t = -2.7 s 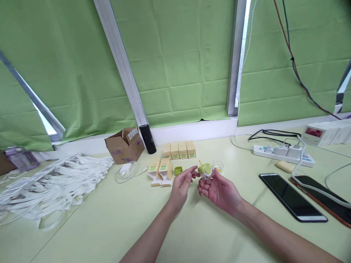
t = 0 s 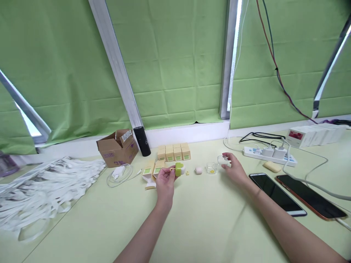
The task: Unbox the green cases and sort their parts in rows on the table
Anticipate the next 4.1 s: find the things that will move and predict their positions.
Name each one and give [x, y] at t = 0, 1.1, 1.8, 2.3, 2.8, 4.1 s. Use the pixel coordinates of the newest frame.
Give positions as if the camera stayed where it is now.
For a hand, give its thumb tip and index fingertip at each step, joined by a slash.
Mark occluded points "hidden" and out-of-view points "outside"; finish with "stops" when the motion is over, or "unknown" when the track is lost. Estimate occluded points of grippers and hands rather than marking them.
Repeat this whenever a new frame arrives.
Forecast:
green plastic case: [179, 169] [179, 169] [179, 170] [178, 172] [183, 174] [194, 177]
clear plastic lid: [223, 161] [216, 165] stops
white rounded insert: [183, 169] [183, 169] [183, 169] [182, 169] [187, 174] [199, 174]
small yellow ring clip: [173, 169] [173, 169] [173, 168] hidden hidden [187, 175]
left hand: [175, 168]/[172, 171] [175, 168]/[172, 171] [175, 168]/[172, 171] [177, 170]/[175, 173] [182, 173]/[178, 175] [186, 178]/[185, 170]
right hand: [223, 164]/[223, 155] [216, 168]/[213, 166] [221, 169]/[218, 158] [211, 165]/[213, 155] [187, 181]/[189, 168] [197, 187]/[194, 170]

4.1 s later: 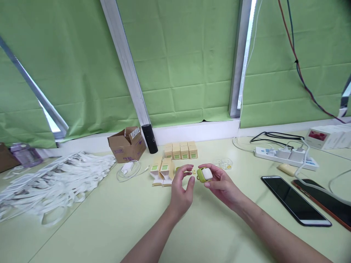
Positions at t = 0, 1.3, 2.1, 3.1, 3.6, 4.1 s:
white rounded insert: [207, 173] [195, 176] [202, 178] [198, 178] [194, 176] [177, 164]
left hand: [193, 177]/[193, 168] [196, 180]/[197, 172] [200, 183]/[207, 171] [196, 182]/[201, 173] [194, 177]/[196, 172] [175, 163]/[177, 161]
right hand: [204, 185]/[201, 168] [202, 173]/[197, 168] [201, 178]/[194, 171] [200, 181]/[194, 171] [198, 183]/[196, 174] [198, 182]/[198, 177]

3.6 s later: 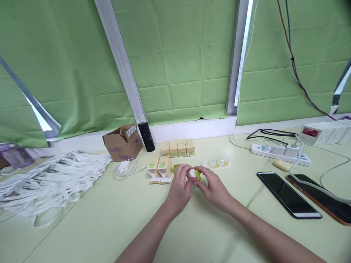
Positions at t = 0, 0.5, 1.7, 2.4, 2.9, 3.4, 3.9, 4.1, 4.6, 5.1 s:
green plastic case: [197, 175] [197, 176] [193, 188] [195, 188] [195, 188] [195, 188] [195, 188] [195, 188] [195, 188] [197, 184]
white rounded insert: [191, 174] [174, 162] [196, 162] stops
left hand: [191, 175]/[193, 170] [172, 161]/[174, 159] [196, 165]/[197, 161] [197, 165]/[198, 160] [199, 166]/[199, 160] [199, 165]/[199, 158] [190, 170]/[189, 165] [192, 171]/[191, 168] [186, 171]/[190, 165] [194, 190]/[199, 181]
right hand: [196, 181]/[193, 171] [195, 180]/[195, 174] [198, 197]/[189, 182] [205, 168]/[203, 164] [207, 164]/[203, 161] [207, 166]/[203, 157] [204, 174]/[201, 165] [203, 178]/[200, 170] [207, 181]/[204, 174] [204, 177]/[203, 173]

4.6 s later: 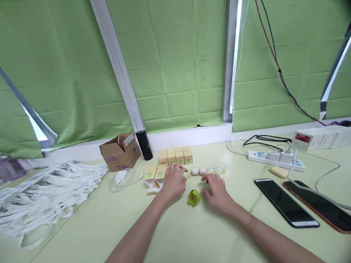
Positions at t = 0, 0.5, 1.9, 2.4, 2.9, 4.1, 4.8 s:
green plastic case: [194, 197] [195, 194] [198, 184] [202, 184] [201, 184] stops
small yellow ring clip: hidden hidden [201, 185] [196, 185] [196, 188] [194, 187] hidden
left hand: [184, 180]/[188, 174] [192, 200]/[198, 191] [193, 182]/[191, 172] [198, 188]/[194, 178] [195, 190]/[198, 191] [196, 190]/[197, 185] [198, 189]/[198, 176]
right hand: [205, 190]/[202, 183] [203, 186]/[202, 182] [199, 192]/[199, 180] [199, 190]/[199, 179] [200, 187]/[196, 181] [198, 194]/[198, 180] [201, 194]/[200, 177]

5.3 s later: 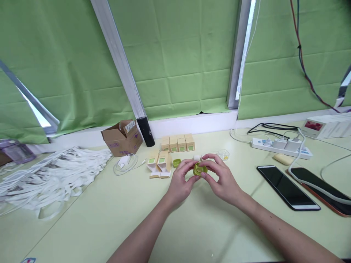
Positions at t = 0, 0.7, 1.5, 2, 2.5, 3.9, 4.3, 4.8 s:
green plastic case: [200, 169] [200, 172] [199, 170] [192, 165] [176, 156] [172, 154] [174, 156] [176, 157]
small yellow ring clip: hidden hidden hidden [203, 170] [199, 161] [190, 163] stops
left hand: [200, 175]/[200, 163] [199, 177]/[201, 166] [198, 176]/[197, 165] [191, 170]/[189, 161] [177, 161]/[172, 153] [173, 157]/[168, 153] [169, 155]/[174, 158] [170, 155]/[178, 159]
right hand: [203, 173]/[198, 166] [205, 170]/[201, 173] [207, 169]/[201, 172] [208, 169]/[203, 170] [203, 162]/[202, 163] [195, 166]/[193, 169] [197, 168]/[193, 169] [197, 175]/[194, 174]

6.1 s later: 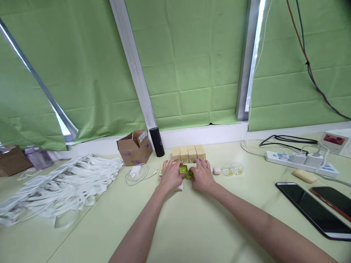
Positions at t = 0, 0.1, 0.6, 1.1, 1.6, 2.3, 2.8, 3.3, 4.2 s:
left hand: [182, 175]/[185, 168] [182, 175]/[184, 168] [180, 175]/[183, 168] [183, 176]/[183, 173] [187, 175]/[187, 168] [203, 173]/[203, 171] [198, 173]/[199, 172] [203, 172]/[203, 170] [185, 160]/[187, 156]
right hand: [192, 178]/[192, 174] [194, 176]/[193, 173] [197, 175]/[193, 166] [201, 175]/[194, 164] [219, 189]/[213, 178] [218, 190]/[216, 189] stops

